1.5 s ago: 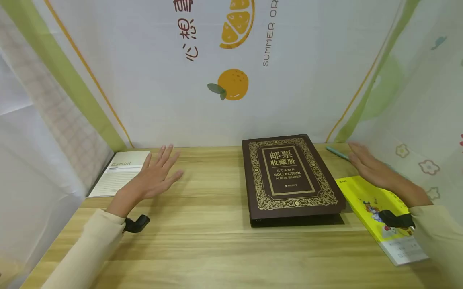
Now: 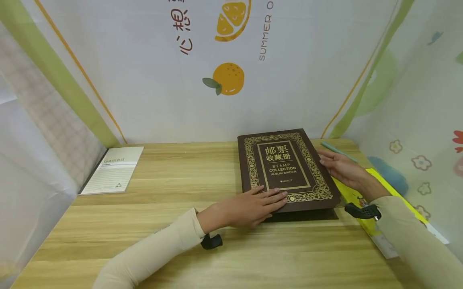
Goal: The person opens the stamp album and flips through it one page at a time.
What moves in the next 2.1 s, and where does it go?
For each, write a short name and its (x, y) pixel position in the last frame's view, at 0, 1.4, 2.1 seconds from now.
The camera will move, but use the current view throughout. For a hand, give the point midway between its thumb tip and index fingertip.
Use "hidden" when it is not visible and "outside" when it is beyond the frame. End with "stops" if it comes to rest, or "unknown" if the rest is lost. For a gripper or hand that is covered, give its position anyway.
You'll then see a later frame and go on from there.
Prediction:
brown stamp album cover: (285, 169) (270, 146) (251, 150)
right hand: (319, 153) (290, 112) (278, 132)

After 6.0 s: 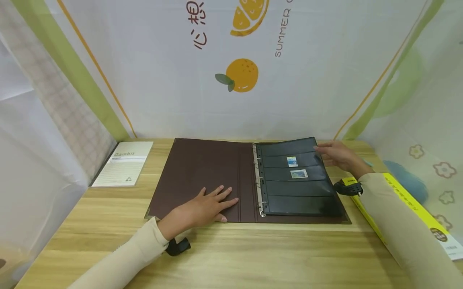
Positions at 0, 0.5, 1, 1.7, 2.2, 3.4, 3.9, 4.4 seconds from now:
black page with blue landscape stamps: (296, 176) (298, 171) (294, 155) (283, 155) (272, 140) (223, 175) stops
right hand: (317, 146) (326, 158) (322, 135) (302, 128) (282, 127) (281, 197) (282, 200) (286, 176)

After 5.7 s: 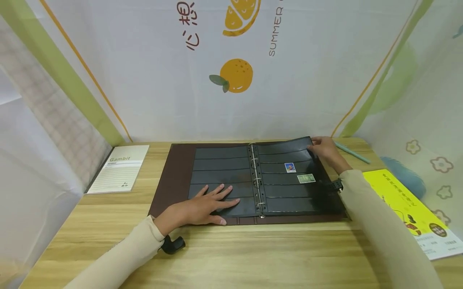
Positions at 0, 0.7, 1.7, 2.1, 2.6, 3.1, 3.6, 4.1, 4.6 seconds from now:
black page with blue and green stamps: (293, 176) (292, 175) (295, 173) (294, 174) (295, 172) (296, 160) (278, 151) (269, 150) (257, 148)
right hand: (312, 142) (309, 141) (323, 153) (321, 151) (315, 151) (315, 134) (289, 116) (273, 117) (259, 118)

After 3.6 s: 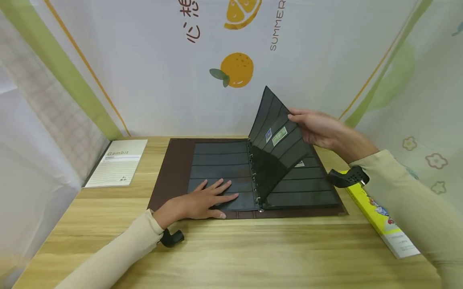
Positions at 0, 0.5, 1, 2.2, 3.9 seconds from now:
black page with blue and green stamps: (278, 147) (264, 145) (251, 142) (219, 170) (212, 163)
black page with wide pale stamps: (305, 183) (305, 183) (305, 183) (305, 183) (290, 169)
left hand: (231, 207) (262, 152) (262, 141) (189, 193) unknown
right hand: (290, 111) (274, 112) (260, 113) (280, 193) (305, 142)

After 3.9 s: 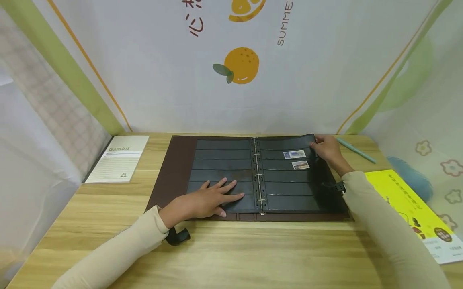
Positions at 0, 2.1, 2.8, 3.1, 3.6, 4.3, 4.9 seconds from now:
black page with wide pale stamps: (295, 173) (287, 150) (278, 139) (264, 145) (221, 162) (218, 174) (216, 173)
right hand: (312, 142) (314, 130) (296, 123) (285, 128) (287, 180) (290, 197) (308, 155)

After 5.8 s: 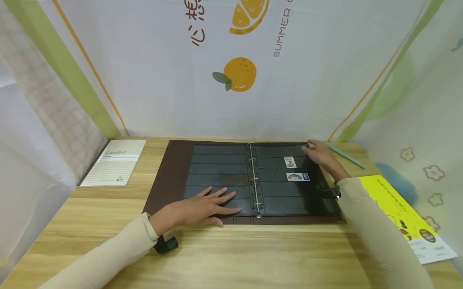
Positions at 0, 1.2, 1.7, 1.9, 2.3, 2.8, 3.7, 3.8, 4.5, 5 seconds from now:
black page with cream and blue-white stamps: (289, 177) (291, 176) (293, 172) (294, 159) (287, 154) (282, 152) (242, 162) (235, 158) (218, 177) (221, 177)
right hand: (306, 144) (315, 152) (321, 158) (323, 145) (311, 136) (300, 133) (277, 149) (279, 159) (285, 197) (284, 197)

